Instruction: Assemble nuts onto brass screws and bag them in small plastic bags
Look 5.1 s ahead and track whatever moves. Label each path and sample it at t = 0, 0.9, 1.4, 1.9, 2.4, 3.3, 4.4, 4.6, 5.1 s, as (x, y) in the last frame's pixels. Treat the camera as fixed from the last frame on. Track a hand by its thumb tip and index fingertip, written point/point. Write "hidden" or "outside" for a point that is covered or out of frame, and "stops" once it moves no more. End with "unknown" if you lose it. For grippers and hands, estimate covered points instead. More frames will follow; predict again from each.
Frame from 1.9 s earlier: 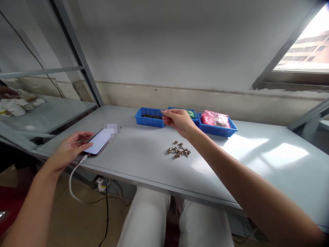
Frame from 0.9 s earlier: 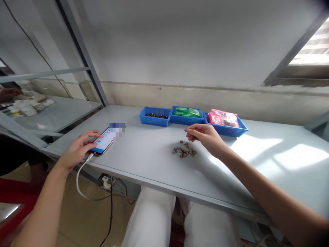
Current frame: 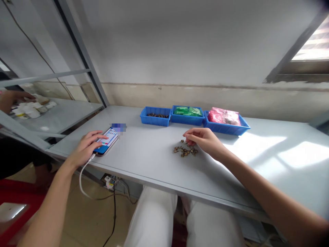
left hand: (101, 141)/(107, 140) (102, 139)/(107, 132) (98, 138)/(103, 134) (101, 141)/(108, 140) (101, 141)/(107, 139) (101, 141)/(103, 133) (103, 140)/(101, 129) (104, 141)/(102, 130) (93, 141)/(101, 137)
right hand: (184, 134)/(184, 139) (183, 136)/(184, 140) (189, 138)/(186, 138) (188, 142)/(185, 142) (188, 142)/(185, 142) (189, 143)/(185, 142) stops

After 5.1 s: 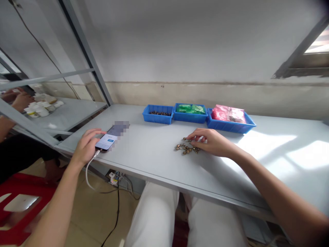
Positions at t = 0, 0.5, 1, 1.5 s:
left hand: (98, 138)/(105, 135) (96, 140)/(103, 138) (110, 148)/(114, 144) (151, 148)/(156, 146)
right hand: (192, 142)/(188, 141) (191, 142)/(188, 142) (188, 137)/(190, 139) (189, 129)/(186, 135)

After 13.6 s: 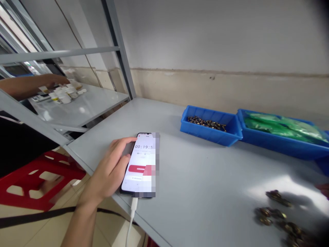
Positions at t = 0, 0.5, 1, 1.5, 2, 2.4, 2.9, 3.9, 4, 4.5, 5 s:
black smartphone: (141, 165) (141, 163) (139, 163) (142, 164) (141, 166) (134, 159) (132, 160) stops
brass screw: hidden hidden hidden hidden hidden (286, 201) (281, 197) (318, 168) (294, 136) hidden hidden
left hand: (127, 151)/(136, 141) (127, 151)/(136, 141) (128, 152)/(135, 142) (139, 173)/(132, 151) (149, 191)/(131, 156) (130, 180)/(120, 150) (177, 210)/(185, 196) (273, 246)/(293, 241) outside/(294, 238) (239, 223)/(244, 220) (237, 219)/(229, 214)

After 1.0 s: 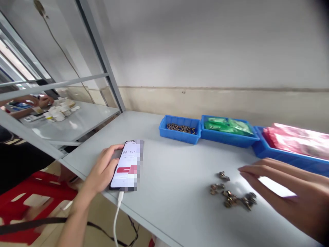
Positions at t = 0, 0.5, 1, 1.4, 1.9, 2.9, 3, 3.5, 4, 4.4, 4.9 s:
black smartphone: (126, 165) (128, 165) (127, 166) (122, 162) stops
brass screw: hidden hidden hidden (226, 176) (223, 175) (226, 148) (214, 131) hidden hidden hidden hidden
left hand: (116, 156)/(123, 148) (125, 171)/(120, 155) (133, 185)/(119, 159) (118, 179)/(109, 155) (150, 191)/(155, 180) (211, 205)/(223, 199) (212, 205)/(222, 196) (192, 194)/(196, 192) (189, 191)/(188, 190) (194, 199)/(194, 195) (236, 190)/(236, 182)
right hand: (248, 174)/(244, 173) (243, 179)/(231, 172) (247, 176)/(234, 170) (240, 176)/(229, 175) (230, 172)/(223, 176) (226, 148)/(224, 151) (217, 131)/(216, 134) (234, 163)/(228, 164) (269, 203)/(251, 194) (263, 196)/(252, 193) (256, 193)/(254, 190)

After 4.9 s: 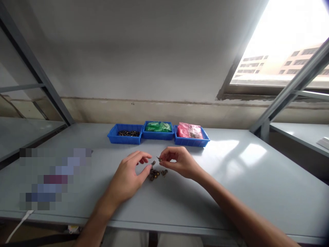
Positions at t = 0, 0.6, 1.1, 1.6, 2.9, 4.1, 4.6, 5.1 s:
brass screw: (159, 159) (160, 157) (156, 137) (133, 122) hidden hidden hidden hidden
brass screw: hidden hidden hidden hidden (159, 151) (160, 155) (135, 128) hidden
left hand: (150, 164)/(152, 160) (159, 155)/(160, 156) (156, 137)/(154, 139) (133, 120)/(132, 119) (156, 153)/(157, 155) (158, 157)/(157, 160) (133, 130)/(133, 132) (147, 144)/(147, 143)
right hand: (160, 163)/(161, 162) (161, 160)/(161, 158) (166, 156)/(164, 151) (165, 159)/(162, 156) (163, 152)/(162, 151) (161, 157)/(161, 154) (158, 167)/(155, 164) (158, 173)/(153, 173)

